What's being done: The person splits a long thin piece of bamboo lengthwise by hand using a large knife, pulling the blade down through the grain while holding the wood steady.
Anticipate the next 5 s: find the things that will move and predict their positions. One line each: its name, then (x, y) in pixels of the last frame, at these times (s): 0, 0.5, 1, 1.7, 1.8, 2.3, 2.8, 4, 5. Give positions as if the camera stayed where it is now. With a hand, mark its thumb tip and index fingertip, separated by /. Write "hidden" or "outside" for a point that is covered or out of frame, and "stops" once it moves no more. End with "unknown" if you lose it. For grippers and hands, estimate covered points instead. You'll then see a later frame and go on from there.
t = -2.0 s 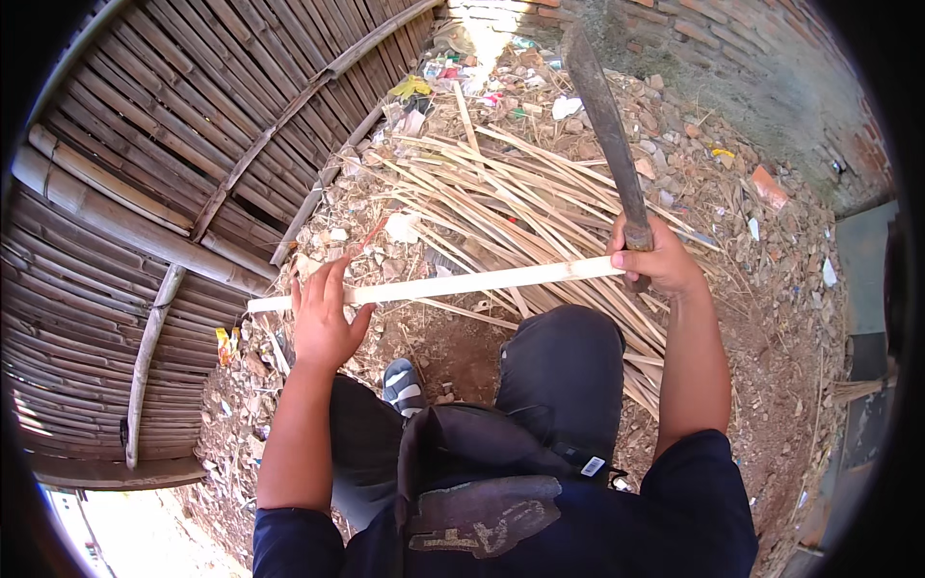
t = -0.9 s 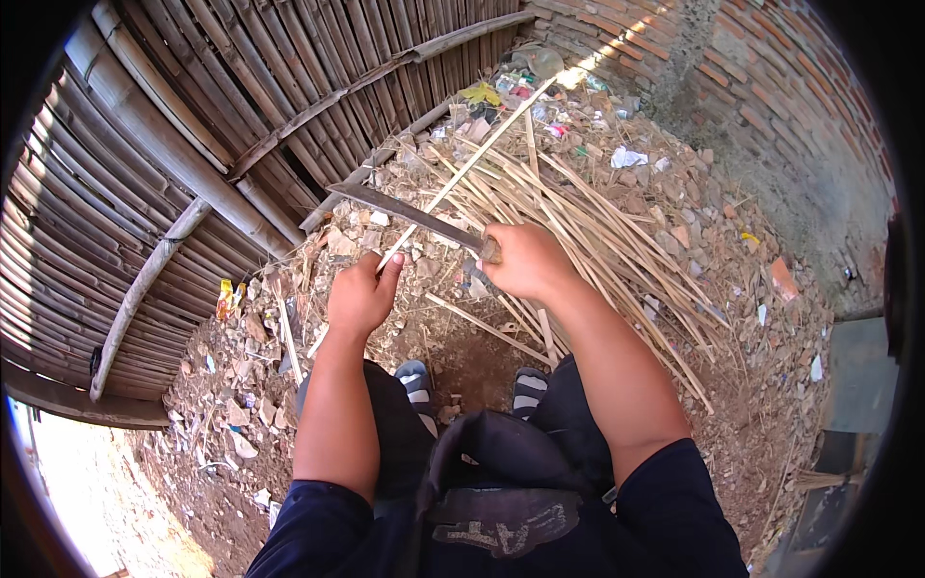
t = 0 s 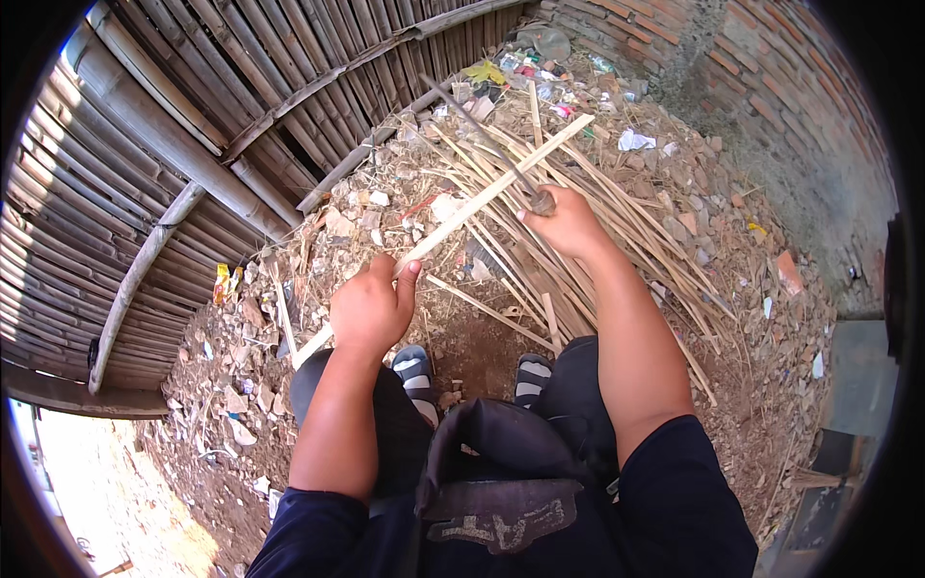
long thin bamboo strip: (445, 230) (444, 231) (449, 225) (448, 228) (441, 224) (445, 224) (457, 219) (461, 213) (468, 211)
machete with wooden handle: (488, 142) (467, 163) (428, 202) (429, 195) (410, 198) (419, 196) (463, 163) (404, 202) (394, 222)
left hand: (414, 265)/(388, 280) (415, 266)/(391, 280) (418, 262)/(395, 278) (428, 270)/(397, 287) (427, 273)/(390, 284) (430, 277)/(394, 275) (433, 272)/(398, 269) (425, 267)/(400, 258) (431, 260)/(407, 257)
right hand: (516, 211)/(529, 210) (512, 228)/(521, 219) (501, 245)/(505, 230) (487, 255)/(497, 242) (477, 255)/(486, 242) (489, 251)/(499, 242) (515, 235)/(518, 222) (478, 252)/(485, 241) (481, 257)/(476, 241)

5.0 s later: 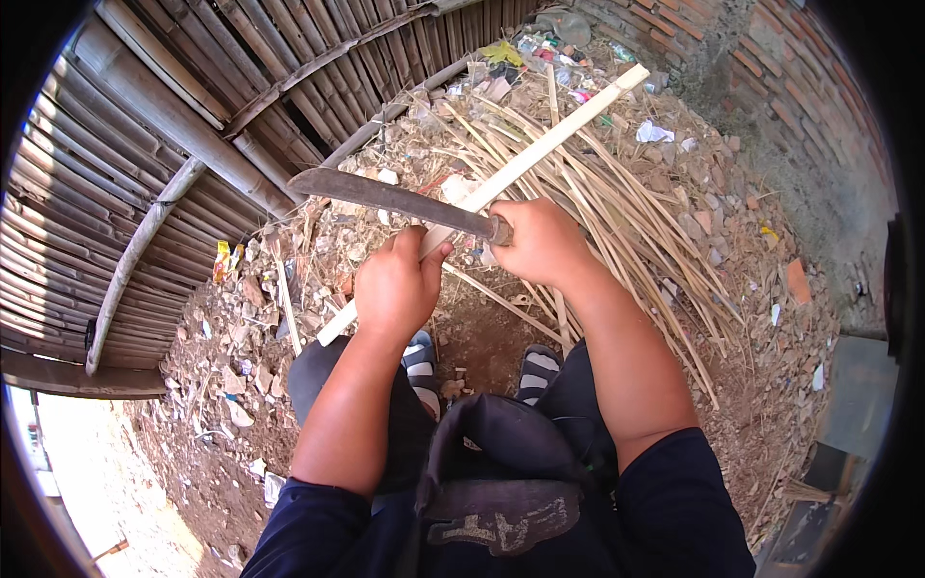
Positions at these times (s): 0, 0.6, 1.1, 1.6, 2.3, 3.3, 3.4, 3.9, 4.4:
long thin bamboo strip: (486, 194) (482, 190) (478, 193) (475, 195) (473, 185) (472, 192) (471, 198) (466, 201) (482, 195)
machete with wooden handle: (405, 201) (411, 199) (421, 187) (433, 173) (421, 172) (433, 173) (454, 162) (504, 125) (451, 173)
right hand: (497, 244)/(493, 226) (509, 243)/(507, 229) (505, 235)/(511, 226) (508, 233)/(515, 228) (507, 230)/(510, 222) (521, 229)/(524, 208) (526, 226)/(530, 208) (542, 211)/(547, 201) (518, 236)/(529, 223)

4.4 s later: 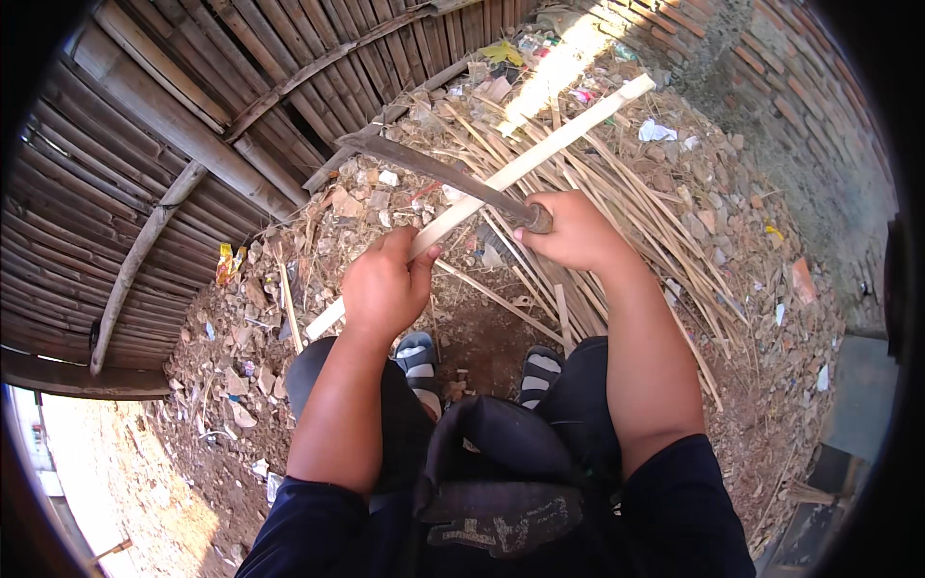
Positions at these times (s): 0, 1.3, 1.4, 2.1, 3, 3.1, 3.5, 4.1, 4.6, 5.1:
long thin bamboo strip: (478, 197) (463, 198) (458, 200) (468, 201) (460, 200) (460, 200) (475, 195) (482, 199) (465, 199) (475, 201)
machete with wooden handle: (448, 175) (449, 162) (490, 130) (442, 172) (487, 127) (506, 114) (458, 162) (463, 162) (510, 111) (452, 152)
right hand: (515, 237)/(527, 223) (513, 230)/(525, 222) (522, 217)/(534, 212) (513, 233)/(529, 223) (526, 205)/(545, 203) (529, 201)/(544, 200) (511, 231)/(526, 219) (520, 230)/(534, 220) (532, 200)/(546, 192) (512, 221)/(523, 207)

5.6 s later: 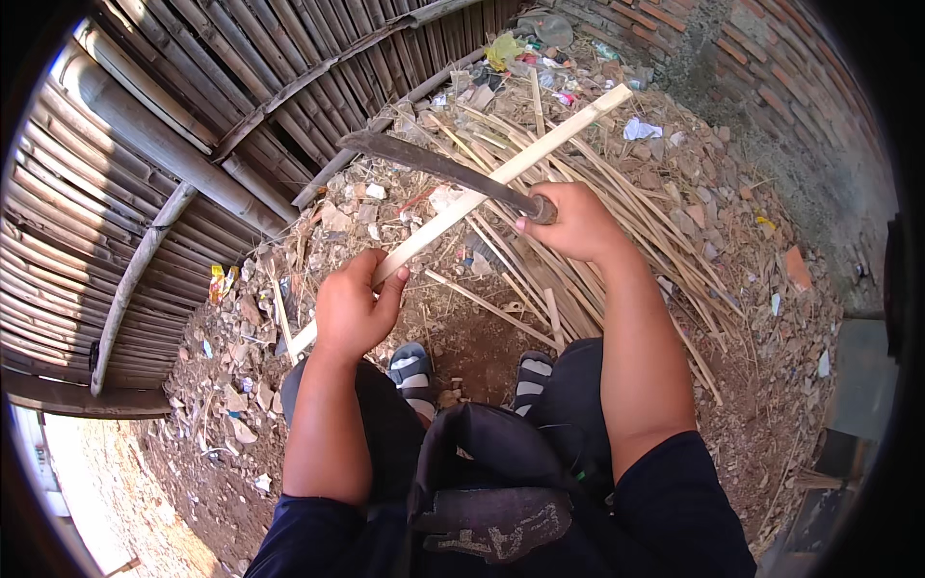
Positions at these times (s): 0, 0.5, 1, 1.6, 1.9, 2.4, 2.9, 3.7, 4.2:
machete with wooden handle: (451, 171) (498, 125) (437, 176) (411, 203) (404, 218) (444, 160) (488, 115) (427, 192) (395, 221)
left hand: (403, 271)/(384, 265) (393, 269)/(375, 263) (396, 268)/(383, 256) (411, 269)/(393, 265) (406, 262)/(385, 269) (408, 260)/(388, 267) (411, 266)/(386, 266) (425, 279)/(394, 288) (422, 282)/(389, 292)
right hand: (522, 220)/(540, 212) (537, 199)/(552, 188) (512, 229)/(524, 217) (500, 244)/(510, 223) (497, 244)/(508, 224) (505, 222)/(519, 210) (512, 208)/(525, 203) (492, 250)/(505, 241) (479, 262)/(490, 247)

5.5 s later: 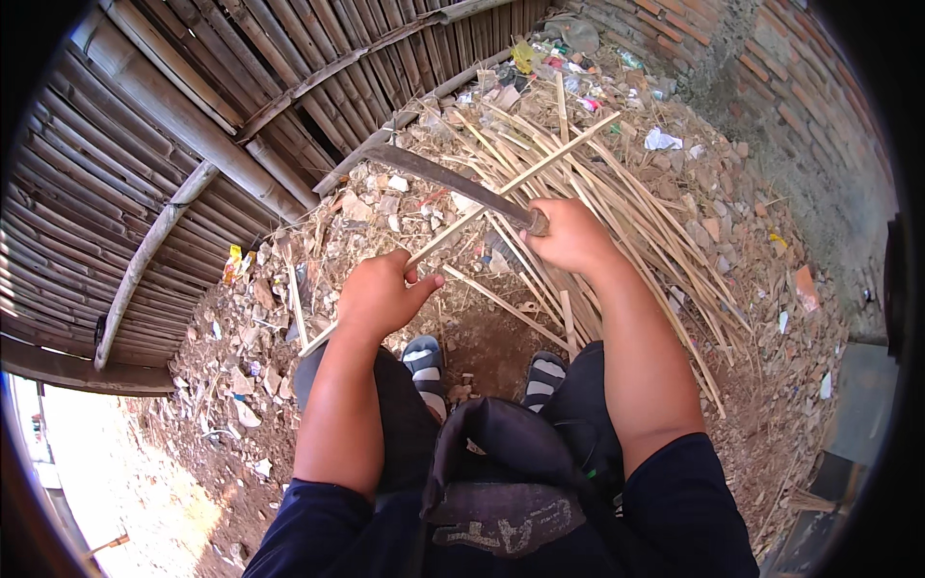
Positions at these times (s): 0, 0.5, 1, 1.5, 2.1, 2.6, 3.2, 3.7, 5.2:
long thin bamboo strip: (461, 221) (462, 227) (464, 222) (455, 223) (460, 231) (464, 235) (469, 232) (470, 214) (419, 241)
machete with wooden handle: (457, 182) (451, 189) (463, 174) (436, 195) (457, 188) (430, 229) (503, 160) (502, 144) (515, 106)
left hand: (440, 280)/(404, 285) (440, 287)/(404, 288) (439, 283)/(403, 286) (434, 285)/(400, 288) (435, 291)/(396, 296) (435, 296)/(398, 298) (422, 299)/(382, 303) (396, 293)/(367, 308) (339, 299)/(311, 311)
right hand: (521, 238)/(526, 227) (510, 250)/(518, 236) (520, 231)/(534, 220) (499, 255)/(512, 242) (518, 239)/(532, 230) (506, 262)/(517, 245) (548, 221)/(559, 212) (552, 213)/(560, 201) (540, 193)/(558, 182)

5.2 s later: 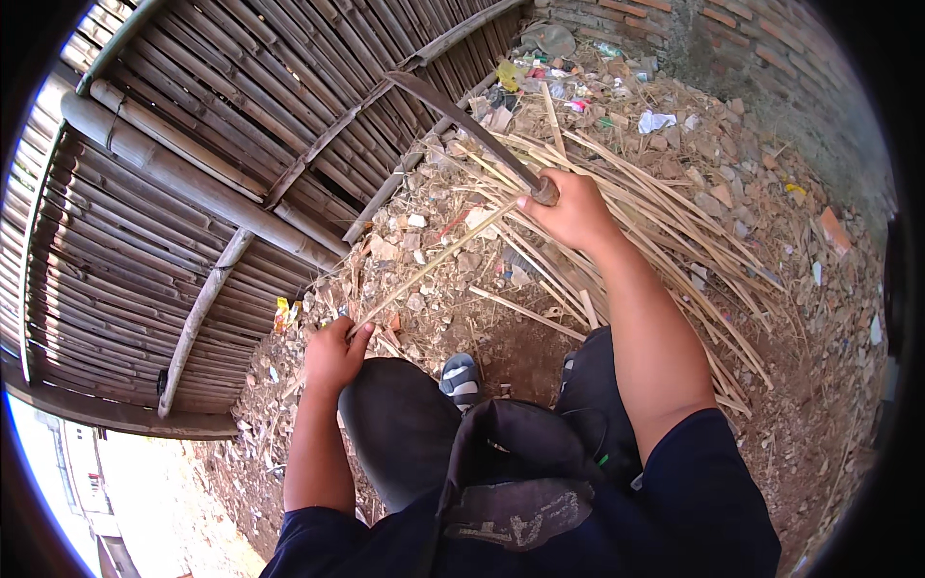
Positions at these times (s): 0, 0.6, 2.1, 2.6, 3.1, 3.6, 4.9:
long thin bamboo strip: (429, 267) (403, 230) (427, 246) (443, 219) (458, 220) stops
machete with wooden handle: (478, 133) (470, 161) (477, 199) (456, 180) (503, 157) (500, 149) (421, 210)
left hand: (367, 326)/(346, 339) (348, 294)/(328, 310) (402, 327)/(383, 336) (422, 296)/(393, 306) (445, 283)/(415, 297) (443, 286)/(413, 301) (448, 277)/(419, 291)
right hand: (516, 204)/(536, 190) (516, 227)/(529, 201) (499, 252)/(498, 237) (512, 235)/(524, 215) (519, 225)/(532, 219) (518, 224)/(531, 216) (500, 242)/(507, 221)

